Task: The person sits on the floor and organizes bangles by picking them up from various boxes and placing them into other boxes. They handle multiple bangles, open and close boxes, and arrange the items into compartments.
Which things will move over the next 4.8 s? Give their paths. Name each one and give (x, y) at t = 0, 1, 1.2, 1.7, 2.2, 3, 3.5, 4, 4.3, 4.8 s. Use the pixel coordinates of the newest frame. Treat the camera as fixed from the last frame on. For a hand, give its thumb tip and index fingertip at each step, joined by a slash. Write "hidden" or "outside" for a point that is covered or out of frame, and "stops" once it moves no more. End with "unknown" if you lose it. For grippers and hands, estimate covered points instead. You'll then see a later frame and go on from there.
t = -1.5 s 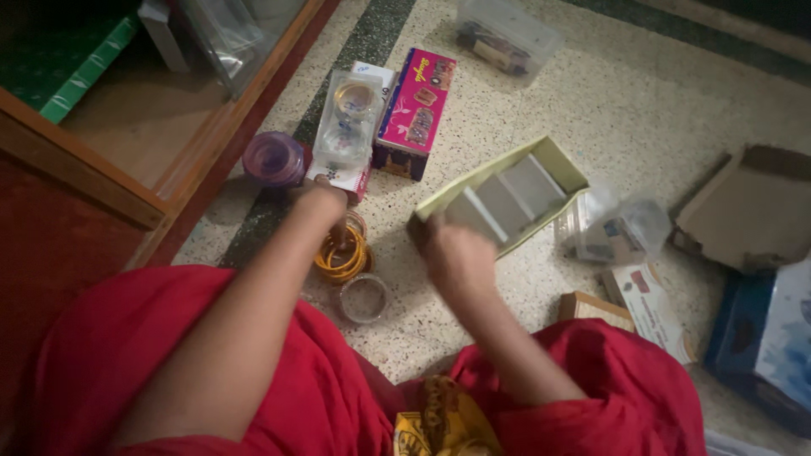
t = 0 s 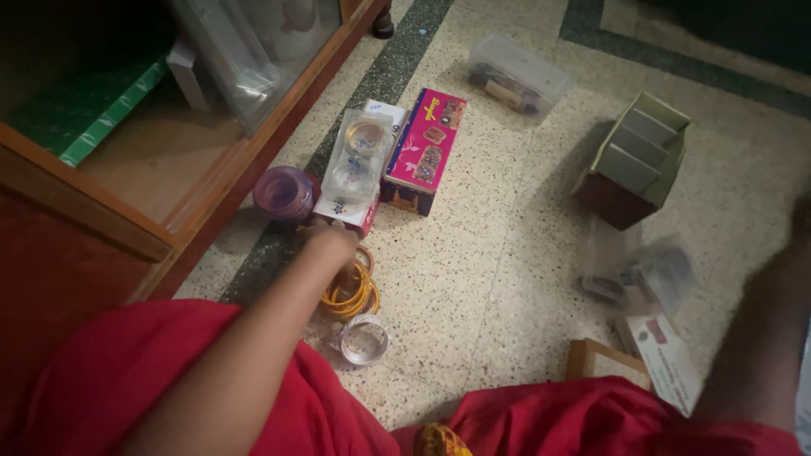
clear plastic box with dark bangles: (608, 260) (608, 260) (608, 260) (608, 260) (611, 261) (418, 294) (447, 290) (518, 249) (559, 251) (531, 276)
left hand: (345, 273)/(343, 242) (341, 263)/(338, 247) (371, 268)/(371, 251) (368, 298)/(370, 279) (382, 287)/(384, 275) (411, 302)/(409, 243) (410, 273)/(416, 241) (380, 202)/(362, 168) (375, 194)/(343, 152) (374, 203)/(341, 159)

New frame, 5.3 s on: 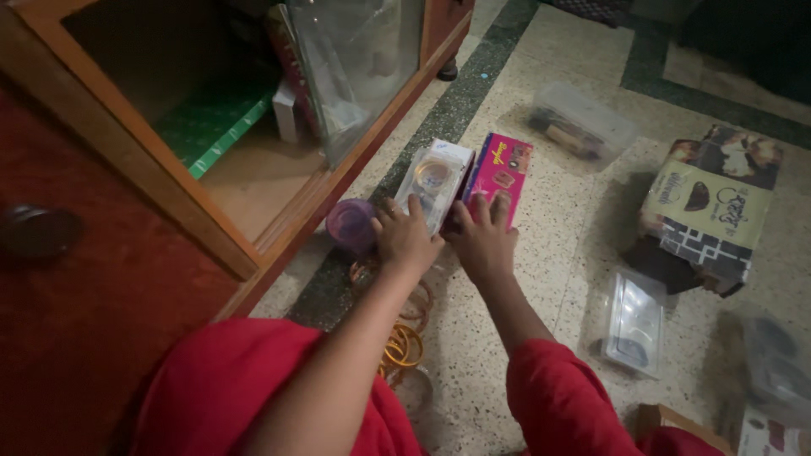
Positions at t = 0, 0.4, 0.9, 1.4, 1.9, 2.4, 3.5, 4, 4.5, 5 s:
pink cardboard bangle box: (497, 181) (531, 256) (546, 278) (540, 281) (541, 281) (541, 298) (536, 312) (536, 315) (528, 324) (528, 326)
left hand: (438, 237)/(409, 194) (435, 234)/(406, 194) (473, 262)/(473, 231) (513, 294)/(502, 263) (519, 315)/(522, 307) (512, 359)/(514, 335) (494, 386)/(495, 358) (502, 377)/(499, 357) (454, 309)/(450, 299) (378, 275)/(377, 265)
right hand: (451, 236)/(462, 205) (523, 301)/(523, 282) (515, 326)/(547, 292) (626, 300)/(646, 275) (561, 299)/(558, 297) (552, 348)/(556, 340) (547, 276)/(540, 255) (542, 301)/(528, 274) (543, 287)/(529, 274) (545, 289)/(538, 267)

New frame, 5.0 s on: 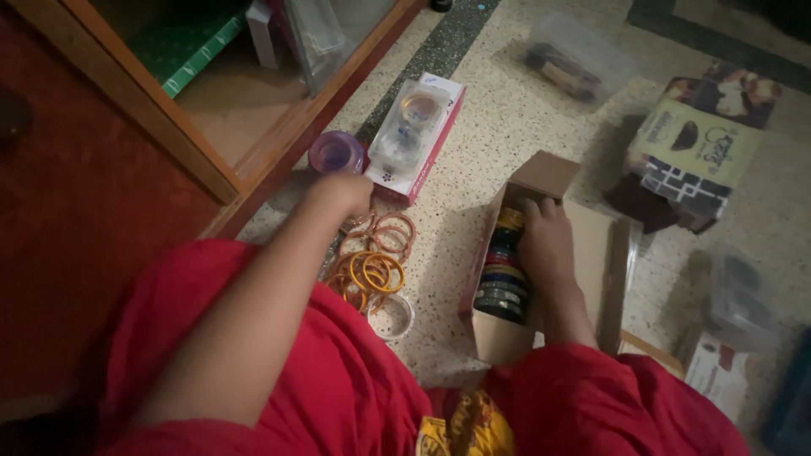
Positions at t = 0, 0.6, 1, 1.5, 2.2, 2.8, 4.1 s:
bunch of reddish-orange bangles: (355, 222) (351, 210) (390, 216) (461, 226) (452, 201) (432, 214) (435, 187)
left hand: (363, 212)/(363, 202) (385, 234)/(378, 204) (396, 233)/(396, 216) (466, 222)/(471, 180) (467, 201)/(476, 175) (439, 212)/(453, 175) (443, 183)/(448, 148)
right hand: (531, 230)/(526, 208) (533, 235)/(522, 213) (533, 231)/(521, 213) (540, 227)/(529, 202) (539, 230)/(519, 212) (453, 274)/(445, 244) (367, 233)/(377, 225)

